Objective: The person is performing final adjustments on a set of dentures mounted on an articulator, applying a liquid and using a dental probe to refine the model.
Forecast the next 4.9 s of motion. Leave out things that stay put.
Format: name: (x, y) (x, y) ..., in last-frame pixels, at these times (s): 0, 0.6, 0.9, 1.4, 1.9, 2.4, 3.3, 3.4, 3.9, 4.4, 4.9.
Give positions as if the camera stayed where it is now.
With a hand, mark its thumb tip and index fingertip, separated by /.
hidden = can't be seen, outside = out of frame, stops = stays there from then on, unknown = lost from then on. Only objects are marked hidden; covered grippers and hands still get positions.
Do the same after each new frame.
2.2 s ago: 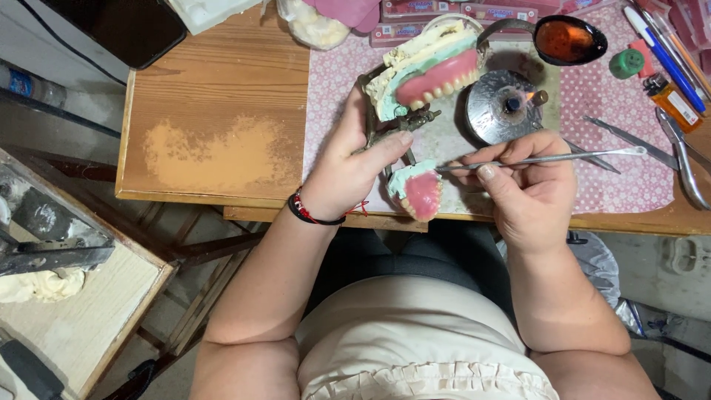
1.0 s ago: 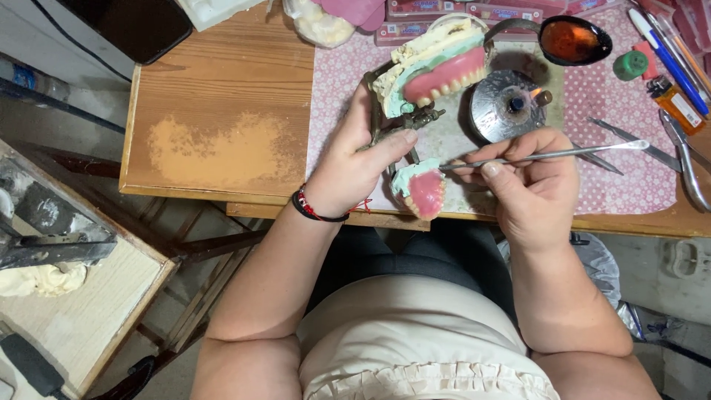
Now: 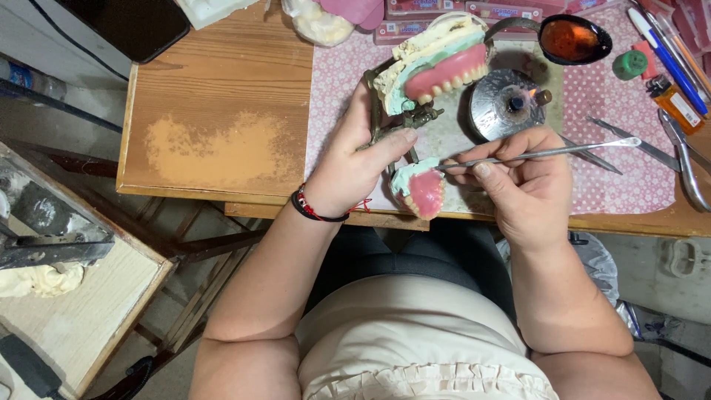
metal articulator with dentures: (417, 113) (415, 114) (416, 114) (417, 111) (414, 108) (414, 105) (391, 100) (376, 105) (370, 109) (356, 102) (360, 94)
double-ended metal wax spatula: (539, 153) (537, 154) (573, 171) outside outside outside (628, 107) (622, 106) stops
plastic torch bottle with pink liquid: hidden hidden hidden hidden outside outside outside outside (699, 157) (660, 160) (444, 210)
left hand: (413, 131)/(400, 73) (414, 130)/(401, 72) (413, 132)/(400, 72) (413, 130)/(405, 74) (410, 129)/(403, 81) (408, 126)/(398, 78) (379, 113)/(379, 55) (358, 114)/(359, 67) (350, 119)/(342, 69) (345, 119)/(339, 73) (345, 125)/(324, 83)
right hand: (483, 166)/(508, 157) (482, 165)/(506, 157) (517, 168)/(551, 163) (681, 27)/(705, 34) (705, 20)/outside (705, 32)/(698, 32) (628, 109)/(631, 102) (648, 132)/(658, 135) unknown

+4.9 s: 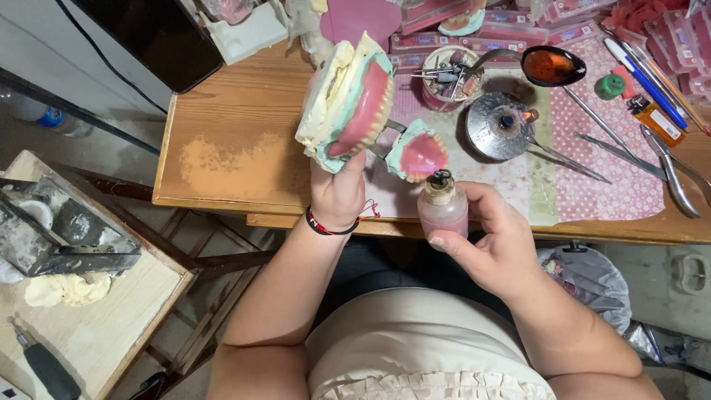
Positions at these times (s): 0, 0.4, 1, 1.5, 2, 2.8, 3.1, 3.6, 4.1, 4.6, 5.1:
plastic torch bottle with pink liquid: (442, 211) (439, 215) (452, 215) (458, 218) (467, 220) (476, 208) (476, 212) (476, 207) (470, 209) (467, 212) (451, 218)
left hand: (354, 145)/(336, 109) (348, 146)/(333, 108) (340, 133)/(321, 92) (342, 126)/(325, 86) (330, 121)/(332, 83) (333, 124)/(358, 97) (336, 124)/(368, 97) (337, 125)/(370, 104) (342, 119)/(367, 106) (345, 123)/(370, 108) (344, 125)/(345, 84)
right hand: (432, 237)/(451, 189) (435, 237)/(449, 192) (448, 237)/(462, 190) (456, 239)/(468, 191) (462, 243)/(472, 194) (471, 232)/(482, 189) (471, 237)/(478, 190) (471, 236)/(483, 182) (467, 238)/(478, 186) (467, 241)/(471, 193) (449, 248)/(458, 194)

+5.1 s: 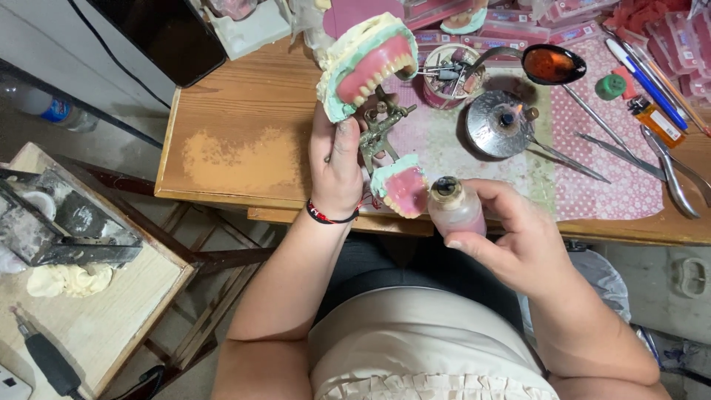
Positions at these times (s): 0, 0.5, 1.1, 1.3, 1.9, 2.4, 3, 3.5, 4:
metal articulator with dentures: (375, 118) (368, 114) (365, 115) (362, 114) (350, 123) (350, 120) (354, 115) stops
plastic torch bottle with pink liquid: (455, 211) (476, 210) (471, 219) (482, 215) (474, 223) (452, 236) (458, 204) (464, 216) (492, 202)
left hand: (350, 119)/(351, 79) (340, 127)/(333, 78) (339, 127)/(333, 81) (333, 129)/(320, 88) (314, 149)/(341, 89) (314, 142)/(337, 86) (326, 140)/(332, 124) (325, 141)/(308, 109) (325, 141)/(317, 109)
right hand: (452, 243)/(462, 190) (471, 239)/(482, 187) (468, 248)/(477, 197) (477, 244)/(490, 192) (468, 258)/(482, 200) (452, 267)/(460, 212) (449, 238)/(473, 181) (457, 249)/(476, 192) (484, 233)/(511, 186)

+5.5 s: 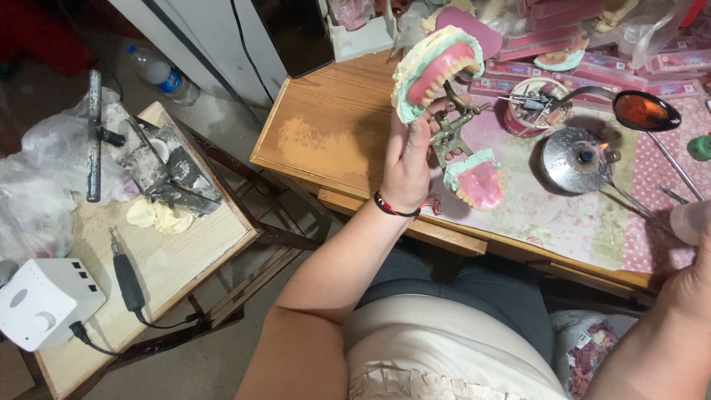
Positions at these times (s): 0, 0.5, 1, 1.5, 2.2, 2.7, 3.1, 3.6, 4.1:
metal articulator with dentures: (450, 120) (456, 115) (457, 125) (454, 134) (443, 142) (440, 149) (439, 146) (465, 146) (469, 140)
plastic torch bottle with pink liquid: (691, 222) outside (559, 221) (570, 221) (539, 237) (536, 231) (520, 259) (512, 246) (499, 266)
left hand: (419, 120)/(436, 94) (438, 146)/(438, 84) (425, 160)/(425, 113) (415, 163)/(421, 118) (403, 139)/(443, 112) (404, 146)/(446, 122) (402, 128)/(465, 107) (413, 100)/(485, 112) (420, 96)/(482, 100)
right hand: (701, 209)/(685, 219) (701, 227)/outside (516, 252)/(584, 198) (537, 245)/(595, 199) (518, 266)/(545, 212) (511, 264)/(524, 208) (499, 286)/(502, 228) (499, 280)/(516, 219) (494, 299)/(501, 241)

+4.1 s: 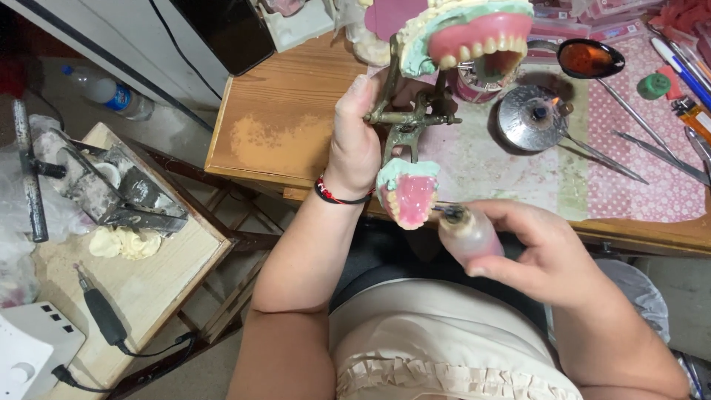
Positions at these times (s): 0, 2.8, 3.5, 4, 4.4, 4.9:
metal articulator with dentures: (420, 113) (468, 161) (459, 163) (446, 174) (448, 174) (468, 150)
plastic torch bottle with pink liquid: (469, 237) outside stops
left hand: (361, 75)/(426, 69) (411, 101)/(481, 120) (417, 184)/(428, 124) (426, 155)/(428, 127) (425, 137)/(443, 133) (457, 217)/(453, 106)
right hand: (472, 268)/(471, 210) (623, 198)/(684, 146) (520, 251)/(561, 137) (457, 245)/(484, 134) (441, 236)/(480, 130) (486, 191)/(468, 120)

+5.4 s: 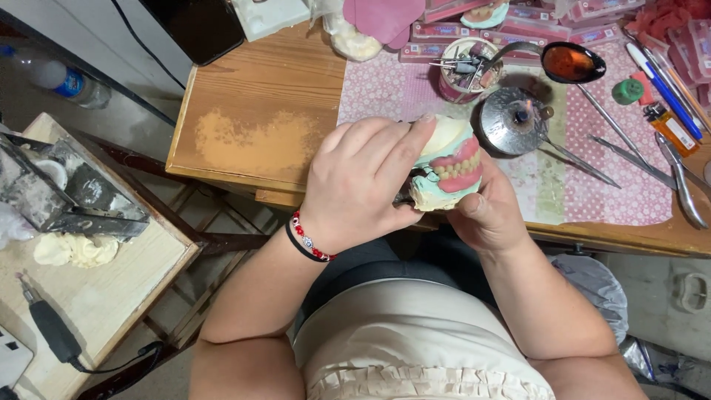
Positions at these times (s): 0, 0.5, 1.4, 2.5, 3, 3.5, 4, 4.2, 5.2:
metal articulator with dentures: (442, 163) (429, 163) (416, 160) (422, 153) stops
double-ended metal wax spatula: (613, 123) (613, 123) (613, 123) (626, 129) (677, 162) (583, 183) (583, 182) (581, 184) (584, 175)
left hand: (438, 186)/(430, 120) (420, 195)/(421, 119) (414, 189)/(410, 122) (414, 174)/(418, 128) (403, 168)/(420, 123) (422, 170)/(424, 115) stops
right hand: (467, 201)/(438, 143) (461, 211)/(452, 122) (435, 207)/(460, 125) (646, 144)/(640, 125) (614, 160)/(622, 157) (488, 167)/(503, 167) (485, 164)/(499, 165) stops

